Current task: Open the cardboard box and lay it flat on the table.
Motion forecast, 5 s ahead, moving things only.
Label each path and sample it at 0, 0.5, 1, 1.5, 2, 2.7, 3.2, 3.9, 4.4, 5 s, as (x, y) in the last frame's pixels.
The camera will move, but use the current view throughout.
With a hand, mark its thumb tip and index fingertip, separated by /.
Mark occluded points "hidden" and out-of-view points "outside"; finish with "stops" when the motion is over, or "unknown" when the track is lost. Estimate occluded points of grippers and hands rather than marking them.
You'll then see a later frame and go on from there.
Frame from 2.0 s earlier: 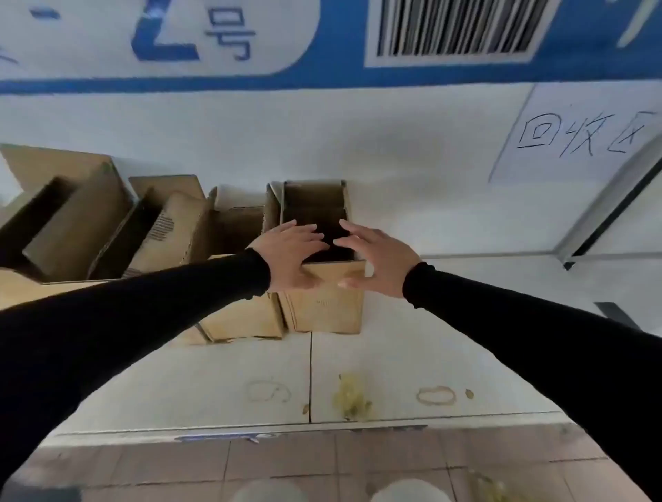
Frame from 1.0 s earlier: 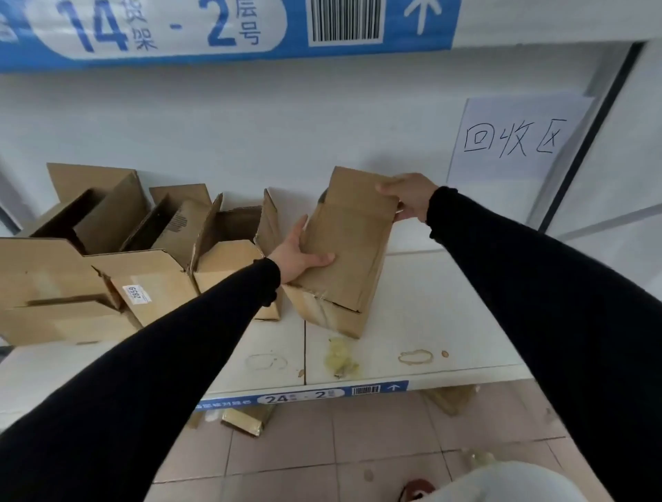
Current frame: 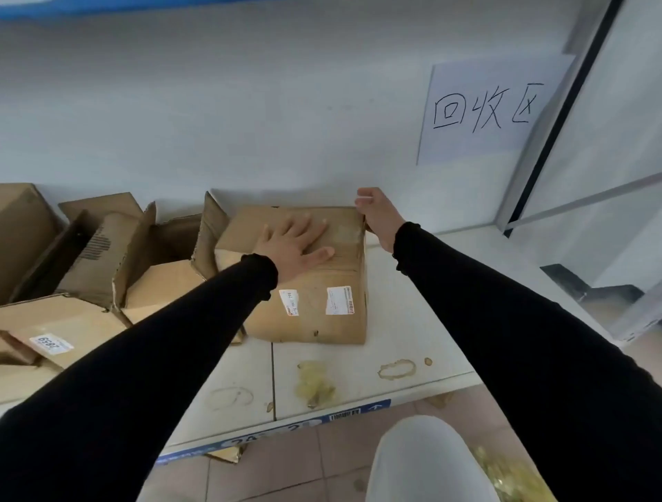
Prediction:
cardboard box with two white labels: (300, 275) (313, 276) (313, 278) (311, 277) (317, 269) (302, 276) (303, 274) (312, 271) stops
strip of clear packing tape: hidden hidden hidden hidden (370, 215) (286, 218) (290, 226) (344, 209) (371, 203) (376, 253)
left hand: (332, 251)/(324, 221) (351, 246)/(326, 219) (351, 250)/(326, 217) (351, 250)/(325, 216) (356, 231)/(332, 203) (281, 254)/(262, 227) (282, 253)/(264, 227) stops
right hand: (360, 205)/(355, 196) (353, 255)/(357, 214) (358, 236)/(361, 226) (360, 227)/(372, 234) (385, 198)/(384, 208) (311, 190)/(304, 197) (288, 225)/(298, 231) (350, 197)/(351, 211) (382, 187)/(376, 199) (370, 192)/(366, 219)

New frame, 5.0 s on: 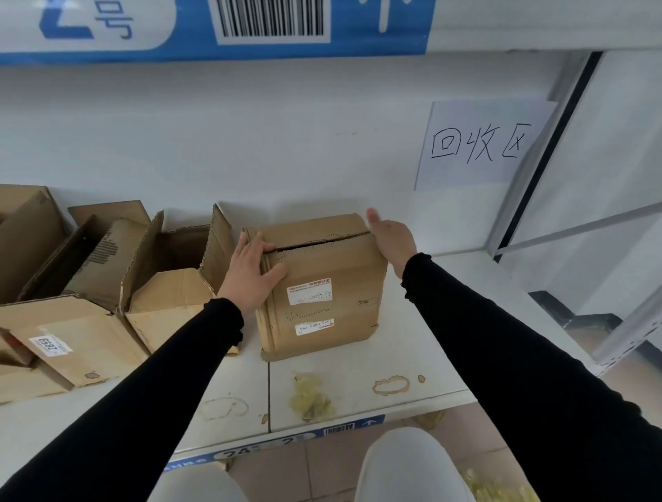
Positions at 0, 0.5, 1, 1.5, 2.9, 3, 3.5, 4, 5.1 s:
cardboard box with two white labels: (318, 286) (319, 285) (318, 285) (321, 283) (328, 269) (328, 285) (350, 291) (349, 296) (327, 317)
strip of clear packing tape: (376, 270) (379, 313) (305, 400) hidden hidden hidden hidden hidden hidden
left hand: (285, 262)/(273, 244) (305, 266)/(278, 239) (306, 267)/(279, 241) (289, 259)/(280, 236) (293, 225)/(294, 217) (296, 247)/(298, 238) (321, 261)/(281, 247) (316, 304)/(303, 250) (321, 323)/(316, 302)
right hand: (373, 213)/(368, 238) (381, 312)/(389, 304) (329, 409)/(308, 400) (371, 344)/(366, 339) (361, 259)/(357, 242) (349, 281)/(349, 248) (433, 257)/(404, 270) (426, 260)/(415, 273) (335, 328)/(339, 306)

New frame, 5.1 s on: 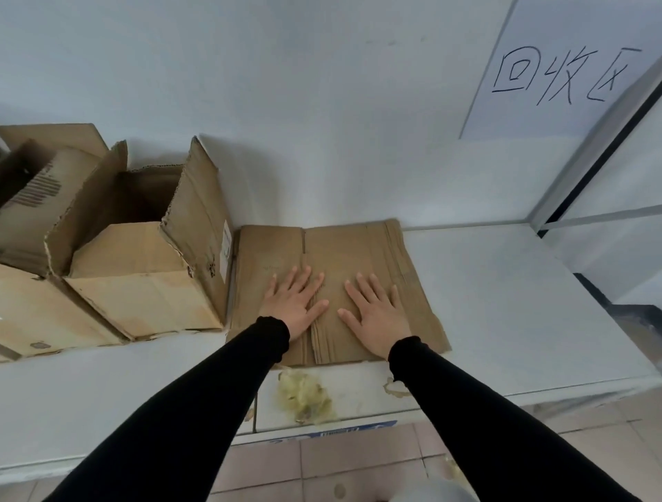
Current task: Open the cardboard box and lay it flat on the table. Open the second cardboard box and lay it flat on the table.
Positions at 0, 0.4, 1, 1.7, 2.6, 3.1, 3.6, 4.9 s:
cardboard box with two white labels: (333, 293) (331, 292) (327, 294) (435, 276) (506, 276) stops
cardboard box with a white label and black scribble: (150, 248) (150, 248) (150, 248) (150, 248) (150, 248) (150, 248) (162, 251) (231, 255)
left hand: (326, 300)/(320, 273) (336, 283)/(318, 249) (297, 300)/(276, 271) (350, 256)/(338, 228) (412, 266)/(401, 239) (200, 296)/(195, 245) (33, 220)/(68, 200) (243, 219)/(209, 183)
right hand: (342, 308)/(349, 280) (338, 309)/(353, 267) (364, 310)/(379, 277) (513, 277)/(511, 256) (523, 275)/(531, 260) (243, 258)/(241, 207) (179, 201)/(149, 187) (256, 221)/(284, 188)

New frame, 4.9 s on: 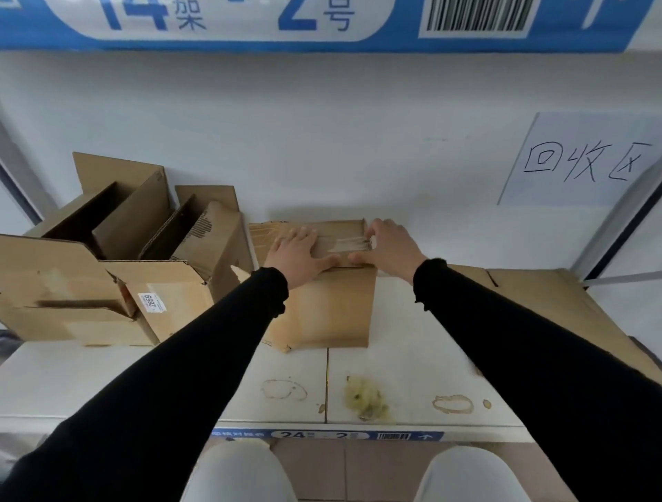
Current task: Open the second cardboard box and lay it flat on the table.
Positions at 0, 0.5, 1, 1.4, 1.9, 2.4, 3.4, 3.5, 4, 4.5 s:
cardboard box with a white label and black scribble: (316, 282) (315, 283) (315, 275) (346, 280) (340, 276) (348, 271) (344, 267) stops
strip of clear packing tape: (350, 243) (358, 232) (365, 222) (308, 218) (359, 241) (344, 250) (365, 254) (373, 248) (373, 243) (389, 243)
left hand: (338, 254)/(313, 228) (333, 255)/(309, 230) (348, 246)/(330, 221) (329, 260)/(303, 221) (307, 276)/(295, 245) (319, 274)/(298, 242) (318, 270)/(297, 239) (318, 270)/(296, 240) (344, 273)/(317, 239) (345, 277)/(317, 242)
right hand: (347, 256)/(365, 235) (368, 231)/(368, 238) (373, 217)/(371, 223) (300, 226)/(303, 237) (393, 230)/(391, 222) (355, 248)/(345, 255) (372, 249)/(380, 233) (385, 244)/(384, 236) (378, 239)/(379, 241) (387, 247)/(391, 240)

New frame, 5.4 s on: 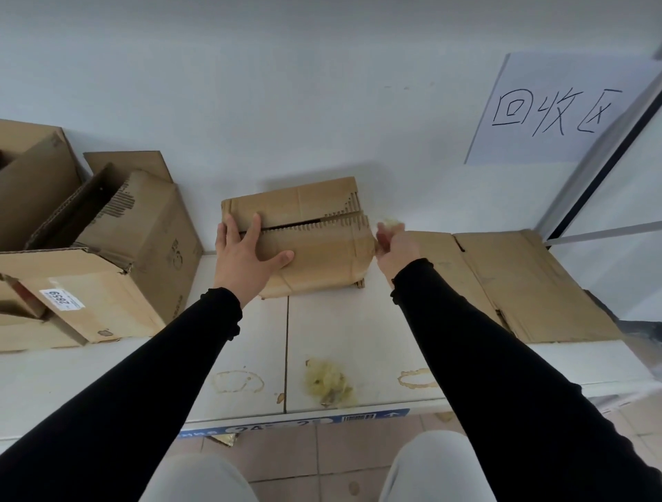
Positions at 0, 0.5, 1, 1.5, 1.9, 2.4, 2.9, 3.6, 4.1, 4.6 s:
cardboard box with a white label and black scribble: (301, 237) (304, 239) (304, 237) (305, 238) (305, 247) (305, 270) (322, 287) (337, 282) (350, 275) (355, 284)
strip of clear packing tape: (391, 228) (324, 355) (323, 385) hidden hidden hidden hidden hidden hidden hidden
left hand: (290, 250)/(254, 214) (292, 250)/(255, 216) (294, 250)/(256, 214) (277, 235)/(254, 208) (278, 243)/(255, 196) (271, 252)/(274, 217) (306, 280)/(297, 265) (253, 298)/(291, 263) (280, 305)/(316, 275) (316, 304)/(331, 286)
right hand: (386, 233)/(380, 232) (322, 356)/(319, 356) (335, 419)/(325, 399) (375, 275)/(371, 273) (351, 233)/(373, 207) (397, 251)/(387, 239) (293, 337)/(300, 305) (365, 335)/(355, 320) (448, 281)/(441, 310) (407, 273)/(408, 281)

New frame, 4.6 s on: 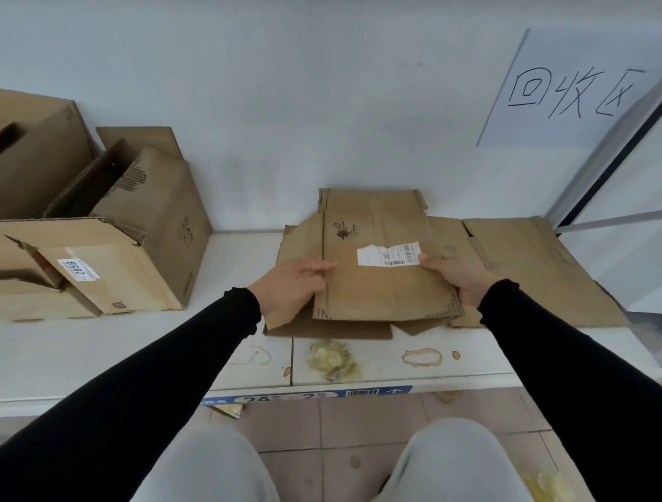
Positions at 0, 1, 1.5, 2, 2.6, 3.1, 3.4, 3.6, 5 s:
cardboard box with a white label and black scribble: (362, 264) (308, 265) (314, 283) (313, 287) (312, 284) (312, 284) (312, 284) (327, 267) (506, 272)
left hand: (324, 282)/(339, 265) (243, 222)/(236, 181) (292, 276)/(281, 253) (298, 260)/(285, 241) (293, 298)/(289, 271) (268, 300)/(260, 272) (258, 292)/(233, 264) (259, 264)/(243, 232) (419, 261)/(412, 235)
right hand: (415, 254)/(415, 263) (385, 253)/(381, 252) (341, 290)/(340, 268) (341, 253)/(347, 240) (338, 300)/(332, 277) (361, 301)/(364, 275) (372, 298)/(396, 271) (408, 278)/(418, 249) (525, 272)/(512, 259)

